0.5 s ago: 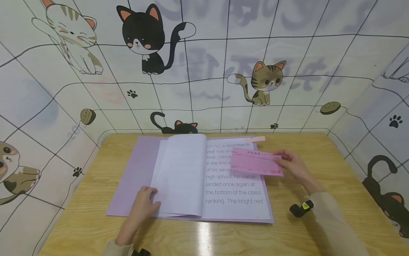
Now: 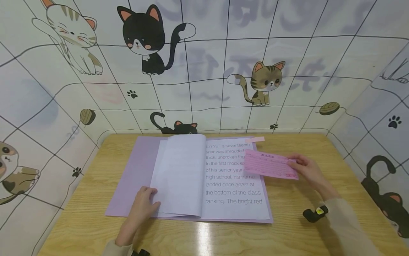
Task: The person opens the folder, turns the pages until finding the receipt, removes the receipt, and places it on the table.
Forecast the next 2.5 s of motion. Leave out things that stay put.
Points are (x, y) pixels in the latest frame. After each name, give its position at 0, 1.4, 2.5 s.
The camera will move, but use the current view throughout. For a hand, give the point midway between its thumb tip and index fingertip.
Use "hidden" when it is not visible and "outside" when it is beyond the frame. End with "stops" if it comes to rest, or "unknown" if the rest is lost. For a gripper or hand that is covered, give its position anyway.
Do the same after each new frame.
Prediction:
pink paper receipt: (271, 164) (297, 174) hidden
right hand: (290, 161) (314, 167) unknown

